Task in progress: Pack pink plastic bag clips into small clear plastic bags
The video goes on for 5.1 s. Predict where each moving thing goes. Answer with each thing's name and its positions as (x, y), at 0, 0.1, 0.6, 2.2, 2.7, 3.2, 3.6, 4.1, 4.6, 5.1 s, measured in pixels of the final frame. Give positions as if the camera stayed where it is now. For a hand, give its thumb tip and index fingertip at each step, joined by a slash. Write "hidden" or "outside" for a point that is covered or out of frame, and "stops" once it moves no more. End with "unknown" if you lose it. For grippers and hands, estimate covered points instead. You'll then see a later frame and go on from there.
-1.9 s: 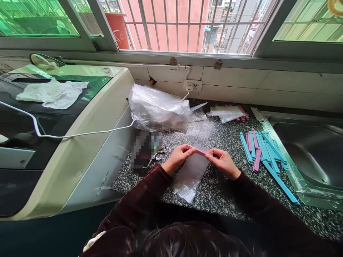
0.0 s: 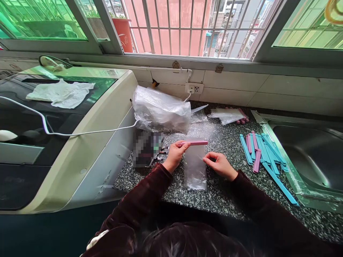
pink plastic bag clip: (196, 143) (196, 143) (206, 149) hidden (239, 112) stops
small clear plastic bag: (195, 167) (197, 166) (200, 172) (230, 115) (227, 115) stops
left hand: (190, 143)/(188, 146) (191, 143)/(188, 146) (201, 148)/(198, 149) (222, 114)/(220, 112) (222, 117)/(217, 114) (220, 127)/(218, 123) (194, 114)/(197, 114) (167, 105)/(169, 105) (171, 100)/(172, 100) (167, 85)/(167, 82)
right hand: (203, 158)/(205, 162) (207, 154)/(208, 155) (214, 151)/(212, 149) unknown

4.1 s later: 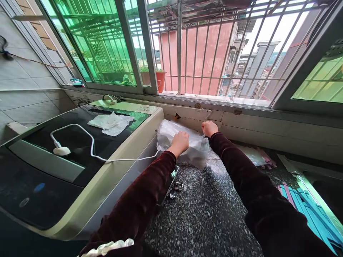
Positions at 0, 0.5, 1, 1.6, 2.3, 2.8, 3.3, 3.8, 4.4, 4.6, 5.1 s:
small clear plastic bag: hidden hidden (193, 124) (219, 169) (222, 194) (223, 197) (226, 194) (224, 188) (223, 190) (222, 190) (227, 182)
left hand: (187, 140)/(188, 139) (191, 134)/(191, 134) (189, 122)/(190, 119) (207, 163)/(206, 167) (213, 188)/(213, 191) (216, 193)/(217, 195) (214, 191)/(215, 192) (210, 183)/(208, 186) (211, 183)/(208, 185) (213, 184)/(209, 187) (216, 192)/(213, 184)
right hand: (203, 127)/(202, 128) (190, 131)/(192, 128) (195, 120)/(195, 122) (230, 171)/(230, 170) (233, 201)/(231, 200) (232, 201)/(232, 204) (241, 201)/(243, 206) (241, 202)/(241, 204) (236, 205)/(238, 210) (237, 205)/(239, 211) (242, 200)/(244, 205)

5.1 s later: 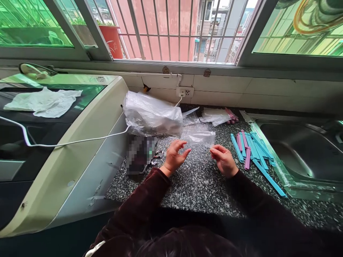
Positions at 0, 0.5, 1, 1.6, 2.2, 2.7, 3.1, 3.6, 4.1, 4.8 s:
small clear plastic bag: (199, 138) (200, 145) (199, 146) (199, 151) (200, 149) (195, 153) (198, 152) (197, 150) (194, 144) (194, 163)
left hand: (190, 148)/(187, 143) (189, 150)/(193, 151) (187, 148)/(189, 148) (188, 148)/(188, 150) (188, 147)/(186, 150) (193, 153)/(192, 153) (192, 152)/(190, 153) (191, 148)/(190, 151) (184, 145)/(183, 147) (194, 154)/(191, 156)
right hand: (210, 148)/(212, 152) (211, 151)/(215, 154) (209, 152)/(210, 147) (210, 153)/(210, 156) (213, 149)/(213, 150) (198, 151)/(197, 154) (205, 149)/(204, 151) (204, 148)/(205, 145) (203, 150)/(206, 150) (204, 160)/(207, 164)

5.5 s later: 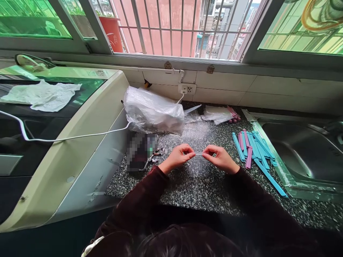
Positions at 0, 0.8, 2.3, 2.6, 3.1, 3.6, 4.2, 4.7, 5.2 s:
small clear plastic bag: (198, 163) (196, 166) (195, 160) (197, 155) (197, 147) (196, 146) (195, 150) (192, 151) (192, 156)
pink plastic bag clip: (249, 158) (249, 158) (249, 158) (249, 158) (249, 157) (249, 156) (253, 150) (205, 138) (195, 146)
left hand: (195, 154)/(192, 157) (196, 155)/(194, 157) (195, 153)/(192, 152) (195, 152)/(192, 154) (193, 151)/(191, 151) (192, 149)/(191, 152) stops
right hand: (202, 154)/(204, 157) (200, 154)/(202, 158) (204, 151)/(206, 156) (208, 147)/(208, 149) (253, 145)/(253, 148) (246, 162)/(251, 168) (253, 159)/(256, 165) (211, 146)/(214, 149) (203, 152)/(205, 155)

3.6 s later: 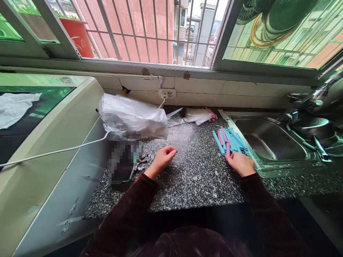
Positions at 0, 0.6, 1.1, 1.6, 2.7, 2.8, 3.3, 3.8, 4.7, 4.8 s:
small clear plastic bag: (181, 148) (181, 152) (178, 153) (178, 157) (178, 159) (178, 159) (177, 161) (177, 162) stops
pink plastic bag clip: (228, 150) (230, 144) (188, 139) (181, 148) (180, 150) stops
left hand: (177, 151)/(177, 154) (178, 151)/(180, 152) (176, 148)/(178, 153) (175, 151)/(178, 153) (177, 148)/(177, 154) (178, 148)/(177, 154) (181, 156)/(182, 153) (169, 143)/(177, 156) (172, 145)/(178, 156) (172, 145)/(178, 155)
right hand: (226, 155)/(231, 160) (231, 152)/(234, 156) (195, 146)/(198, 148) (188, 152)/(191, 154) (185, 154)/(186, 151) (185, 154)/(186, 153) (186, 154)/(186, 153) (186, 154)/(186, 153) (187, 154)/(183, 151) (187, 153)/(183, 150)

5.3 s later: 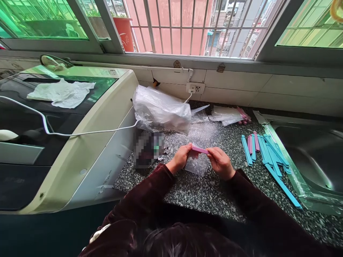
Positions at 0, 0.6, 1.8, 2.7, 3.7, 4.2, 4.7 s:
small clear plastic bag: (197, 163) (197, 163) (195, 162) (195, 161) (193, 159) (193, 158) (192, 157)
left hand: (193, 142)/(198, 154) (192, 140)/(197, 154) (192, 140)/(197, 152) (193, 141)/(196, 152) (190, 140)/(195, 149) (189, 139)/(195, 148) (187, 138)/(194, 147)
right hand: (208, 155)/(204, 150) (208, 154)/(204, 150) (208, 153)/(203, 149) (210, 153)/(206, 148) (213, 152)/(210, 148) (215, 151)/(214, 148) (217, 150)/(216, 148)

